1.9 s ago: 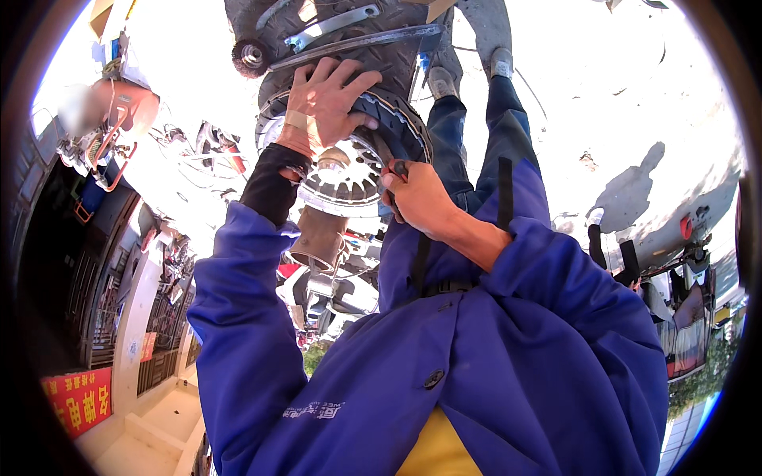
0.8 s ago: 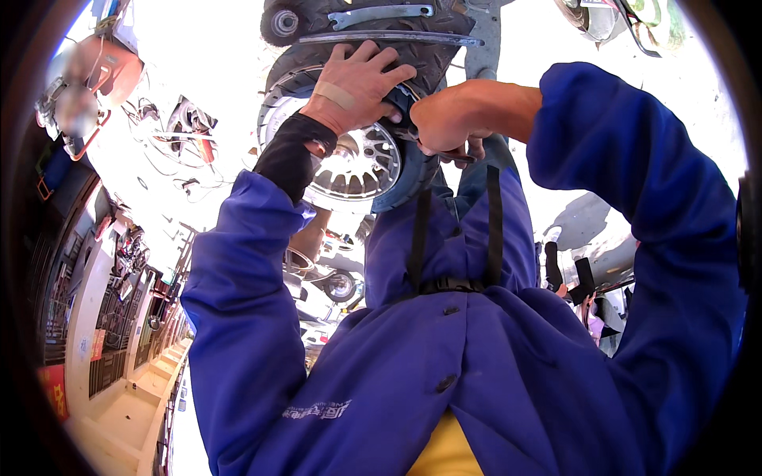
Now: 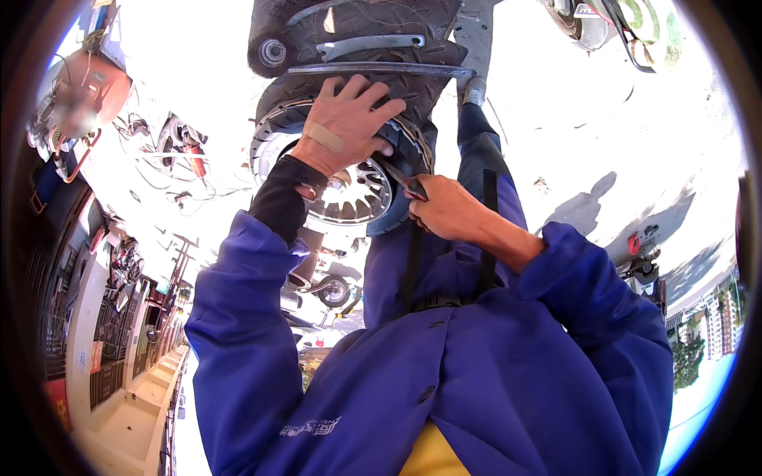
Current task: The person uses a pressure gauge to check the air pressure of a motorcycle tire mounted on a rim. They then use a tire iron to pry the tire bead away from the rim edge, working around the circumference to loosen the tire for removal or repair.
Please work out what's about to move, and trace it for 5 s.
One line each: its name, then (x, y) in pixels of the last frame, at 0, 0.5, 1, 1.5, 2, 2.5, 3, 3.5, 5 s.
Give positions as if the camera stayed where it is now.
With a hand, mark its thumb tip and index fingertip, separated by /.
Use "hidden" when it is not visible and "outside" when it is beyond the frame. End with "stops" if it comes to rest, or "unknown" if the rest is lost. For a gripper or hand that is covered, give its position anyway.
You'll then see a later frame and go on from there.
dark-handled metal pliers: (412, 187) (420, 195) (413, 174) (412, 170) (401, 166) (403, 169) (406, 172) (416, 187) (407, 192)
left hand: (380, 142)/(402, 101) (372, 142)/(395, 100) (375, 140)/(397, 97) (384, 139)/(405, 99) (389, 138)/(408, 101) (390, 135)/(409, 100) (395, 130)/(411, 95) (379, 140)/(399, 99) (371, 148)/(398, 103)
right hand: (414, 199)/(420, 192) (422, 208)/(434, 205) (419, 191)/(433, 192) (407, 184)/(423, 193) (391, 183)/(413, 198) (394, 184)/(411, 203) (397, 182)/(413, 201) (407, 203)/(426, 216) (396, 171)/(405, 190)

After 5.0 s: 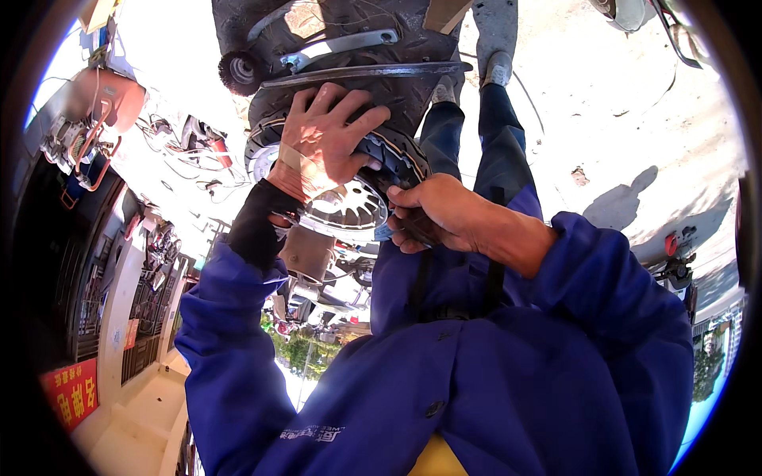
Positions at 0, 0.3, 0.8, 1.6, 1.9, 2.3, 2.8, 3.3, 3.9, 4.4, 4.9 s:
left hand: (364, 153)/(386, 104) (372, 149)/(389, 102) (382, 132)/(396, 93) (371, 146)/(385, 100) (368, 148)/(383, 102) (367, 151)/(386, 105) (371, 154)/(390, 106) (375, 151)/(394, 107) (382, 146)/(397, 104) (387, 142)/(399, 103) (387, 139)/(396, 101)
right hand: (388, 182)/(397, 203) (379, 188)/(388, 211) (387, 201)/(397, 221) (400, 194)/(413, 218) (404, 190)/(414, 214) (401, 186)/(407, 207) (388, 187)/(395, 207) (390, 184)/(403, 205) (389, 189)/(408, 212) stops

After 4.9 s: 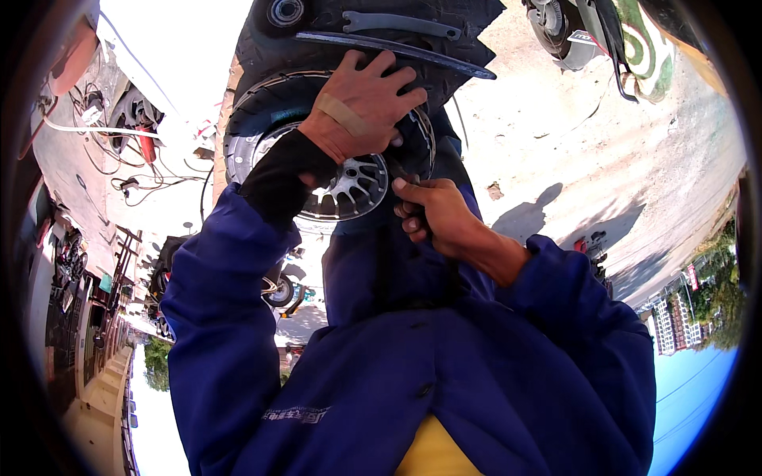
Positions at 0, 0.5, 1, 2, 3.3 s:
right hand: (395, 181)/(406, 202) (392, 184)/(403, 204) (385, 188)/(394, 207) (374, 194)/(382, 212) (388, 198)/(401, 209)

